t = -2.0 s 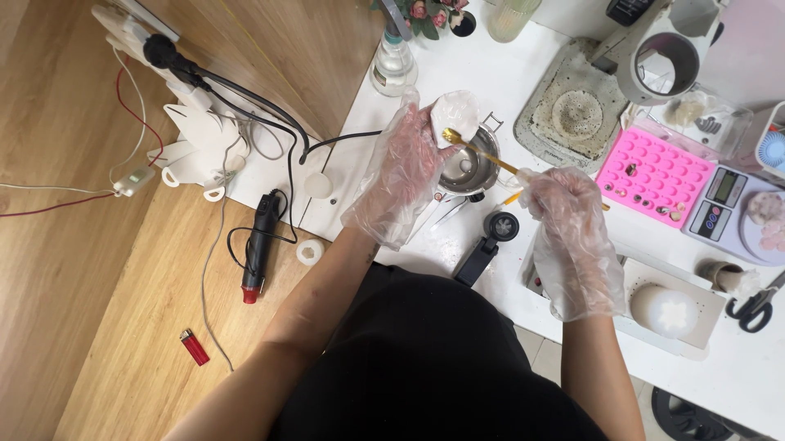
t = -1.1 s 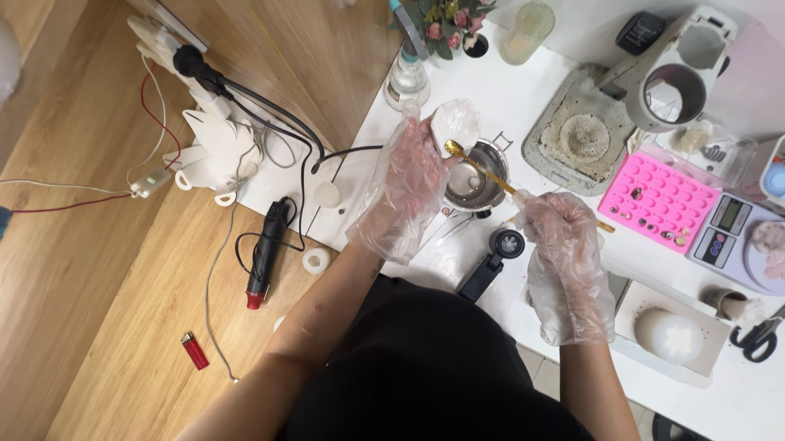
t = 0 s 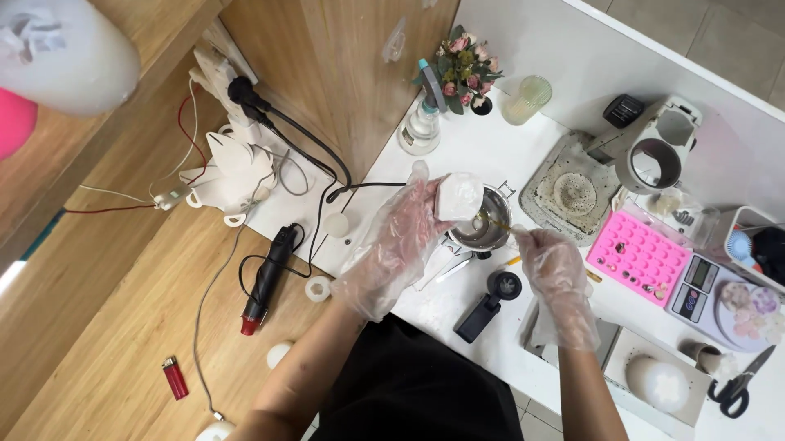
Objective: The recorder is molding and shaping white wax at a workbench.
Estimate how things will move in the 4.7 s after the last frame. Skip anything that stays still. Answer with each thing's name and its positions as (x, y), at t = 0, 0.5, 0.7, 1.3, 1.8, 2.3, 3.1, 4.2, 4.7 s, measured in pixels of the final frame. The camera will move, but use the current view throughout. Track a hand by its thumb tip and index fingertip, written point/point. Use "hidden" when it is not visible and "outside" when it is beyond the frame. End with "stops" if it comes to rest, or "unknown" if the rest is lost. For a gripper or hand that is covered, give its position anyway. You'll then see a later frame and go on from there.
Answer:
white wax block: (459, 197) (420, 210) (417, 216) (475, 218) (476, 221) (476, 220) (476, 213) (423, 212) (449, 214)
long gold spoon: (505, 229) (501, 226) (503, 229) (528, 220) (515, 222) (514, 224) (514, 234) (501, 222) (527, 222)
left hand: (416, 170)/(457, 176) (376, 196)/(418, 196) (373, 203)/(413, 199) (434, 195)/(470, 201) (440, 187)/(471, 205) (439, 187)/(472, 203) (434, 190)/(465, 195) (385, 199)/(414, 201) (410, 200)/(439, 198)
right hand: (515, 230)/(524, 251) (528, 226)/(524, 239) (532, 236)/(528, 241) (573, 231)/(560, 245) (555, 231)/(540, 249) (557, 237)/(541, 250) (562, 244)/(549, 260) (525, 224)/(521, 235) (571, 237)/(562, 253)

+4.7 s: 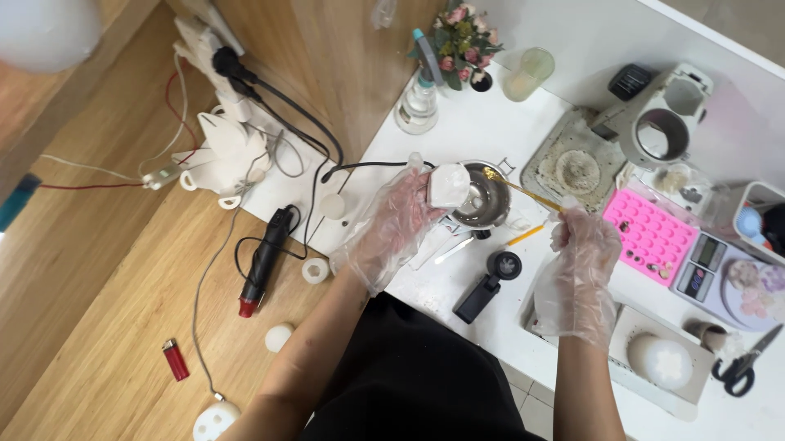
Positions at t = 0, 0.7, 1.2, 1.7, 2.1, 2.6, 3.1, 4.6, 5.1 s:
white wax block: (449, 186) (474, 180) (468, 173) (470, 174) (470, 173) (467, 168) (464, 163) (470, 192) (473, 181)
long gold spoon: (530, 194) (532, 191) (523, 199) (517, 192) (512, 196) (519, 203) (527, 196) (538, 194) (543, 197)
left hand: (409, 172)/(439, 170) (433, 164)/(462, 164) (424, 160)/(457, 153) (425, 157)/(462, 158) (426, 155)/(460, 156) (427, 151)/(460, 150) (424, 148)/(455, 148) (431, 173)/(453, 170) (439, 157)/(466, 160)
right hand: (576, 208)/(566, 225) (577, 207)/(562, 225) (572, 212)/(556, 226) (565, 206)/(548, 231) (558, 210)/(545, 227) (566, 214)/(556, 228) (574, 210)/(563, 226) (583, 207)/(568, 223) (587, 201)/(577, 224)

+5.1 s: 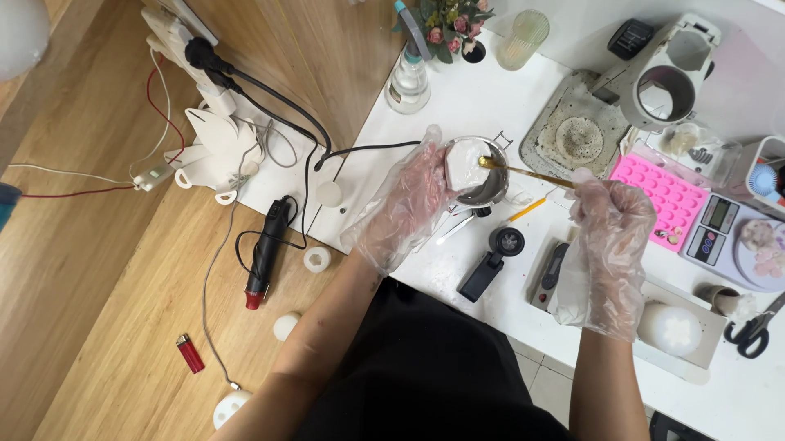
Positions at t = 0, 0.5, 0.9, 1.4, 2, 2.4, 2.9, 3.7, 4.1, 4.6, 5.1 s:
white wax block: (467, 164) (475, 158) (481, 182) (481, 190) (473, 187) (463, 181) (425, 174) (463, 176) (478, 177) (479, 166) (471, 165)
long gold spoon: (540, 176) (535, 174) (538, 180) (548, 174) (542, 185) (541, 165) (514, 167) (517, 180) (524, 171) (527, 168) (528, 165)
left hand: (429, 141)/(459, 143) (432, 138)/(465, 141) (443, 150)/(479, 164) (445, 184)/(466, 148) (447, 152)/(477, 166) (434, 147)/(463, 152) (391, 157)/(421, 158) (405, 183)/(444, 148) (439, 148)/(471, 151) (437, 142)/(464, 138) (431, 139)/(465, 143)
right hand: (586, 178)/(577, 203) (582, 178)/(572, 203) (583, 177)/(591, 211) (597, 171)/(599, 198) (585, 178)/(598, 207) (591, 167)/(589, 193) (543, 172)/(536, 185) (564, 189)/(557, 203) (570, 185)/(557, 200) (573, 183)/(557, 197) (574, 180)/(558, 199)

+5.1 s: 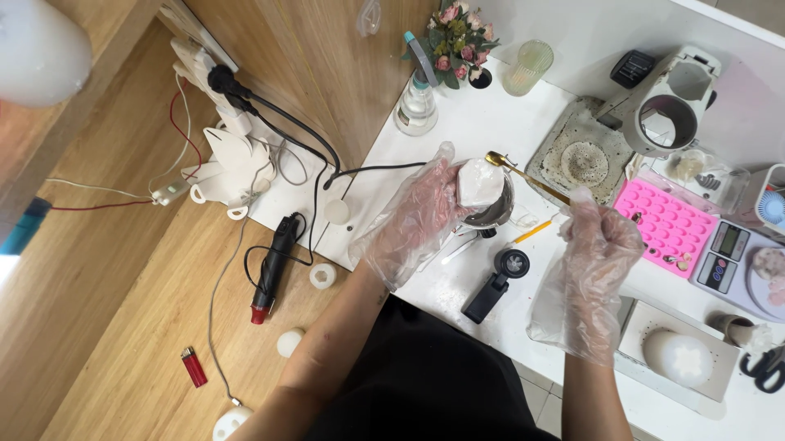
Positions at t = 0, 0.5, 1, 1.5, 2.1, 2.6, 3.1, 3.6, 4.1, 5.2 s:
white wax block: (481, 183) (472, 185) (471, 185) (469, 189) (475, 188) (466, 178) (467, 172) (468, 179) (421, 181) (467, 190)
long gold spoon: (537, 184) (526, 190) (527, 195) (521, 199) (527, 190) (511, 203) (498, 205) (495, 203) (525, 200) (509, 204)
left hand: (441, 158)/(474, 162) (431, 163)/(466, 165) (428, 162)/(464, 166) (425, 166)/(457, 163) (433, 165)/(467, 168) (421, 161)/(463, 160) (421, 160)/(457, 156) (424, 160)/(459, 162) (377, 162)/(415, 168) (427, 172)/(460, 172)
right hand: (583, 199)/(567, 218) (572, 200)/(557, 224) (576, 207)/(565, 236) (573, 210)/(564, 232) (573, 205)/(561, 223) (562, 215)/(551, 231) (555, 211)/(547, 228) (549, 211)/(543, 229) (560, 212)/(554, 222) (560, 212)/(549, 232)

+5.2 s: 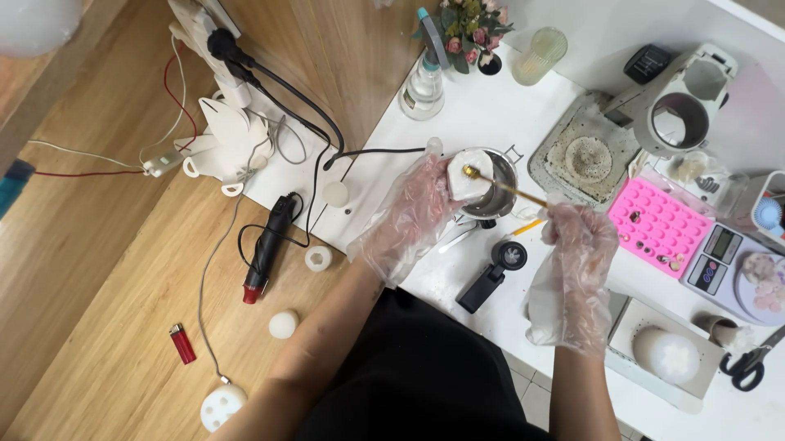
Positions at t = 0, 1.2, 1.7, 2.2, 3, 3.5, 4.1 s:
white wax block: (470, 175) (482, 176) (478, 182) (482, 182) (409, 192) (402, 215) (401, 264)
long gold spoon: (515, 191) (538, 192) (538, 194) (553, 180) (506, 211) (489, 216) (502, 220)
left hand: (430, 154)/(464, 157) (443, 148)/(473, 152) (438, 156)/(470, 161) (440, 156)/(471, 159) (370, 174)/(407, 175) (357, 210)/(394, 198) (362, 269)/(394, 249)
right hand: (563, 204)/(549, 224) (583, 205)/(570, 222) (588, 209)/(578, 220) (593, 194)/(579, 212) (512, 226)/(513, 243) (469, 293)/(486, 301) (506, 213)/(506, 229)

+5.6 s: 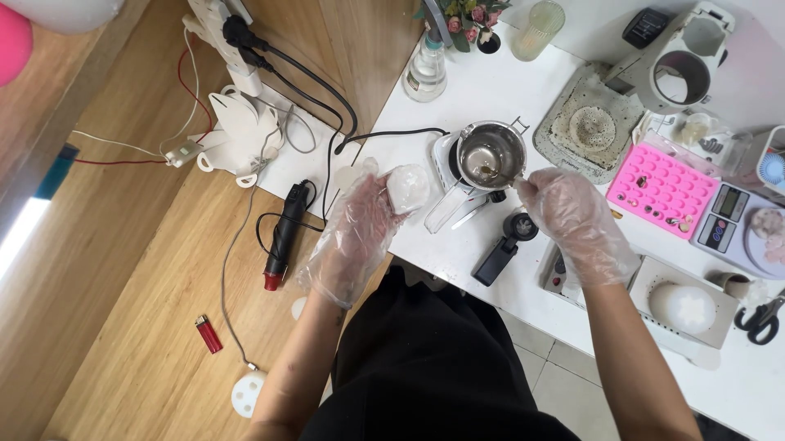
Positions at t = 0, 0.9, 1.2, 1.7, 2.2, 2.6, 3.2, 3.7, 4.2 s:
white wax block: (408, 187) (405, 196) (406, 193) (408, 190) (407, 189) (421, 186) (410, 181) (403, 215) (514, 197)
long gold spoon: (508, 175) (496, 160) (494, 165) (488, 160) (489, 157) (513, 168) (505, 165) stops
left hand: (365, 175)/(398, 174) (362, 183)/(395, 181) (363, 182)/(395, 179) (366, 177)/(398, 173) (364, 175)/(401, 173) (374, 169)/(415, 168) (354, 174)/(405, 164) (347, 218)/(393, 198) (476, 174)/(509, 176)
right hand: (518, 183)/(534, 196) (505, 158)/(503, 155) (505, 160)/(502, 156) (497, 156)/(495, 153) (500, 153)/(497, 152) (535, 163)/(533, 161) (616, 193)/(599, 195) (534, 250)/(534, 231) (751, 333)/(731, 332)

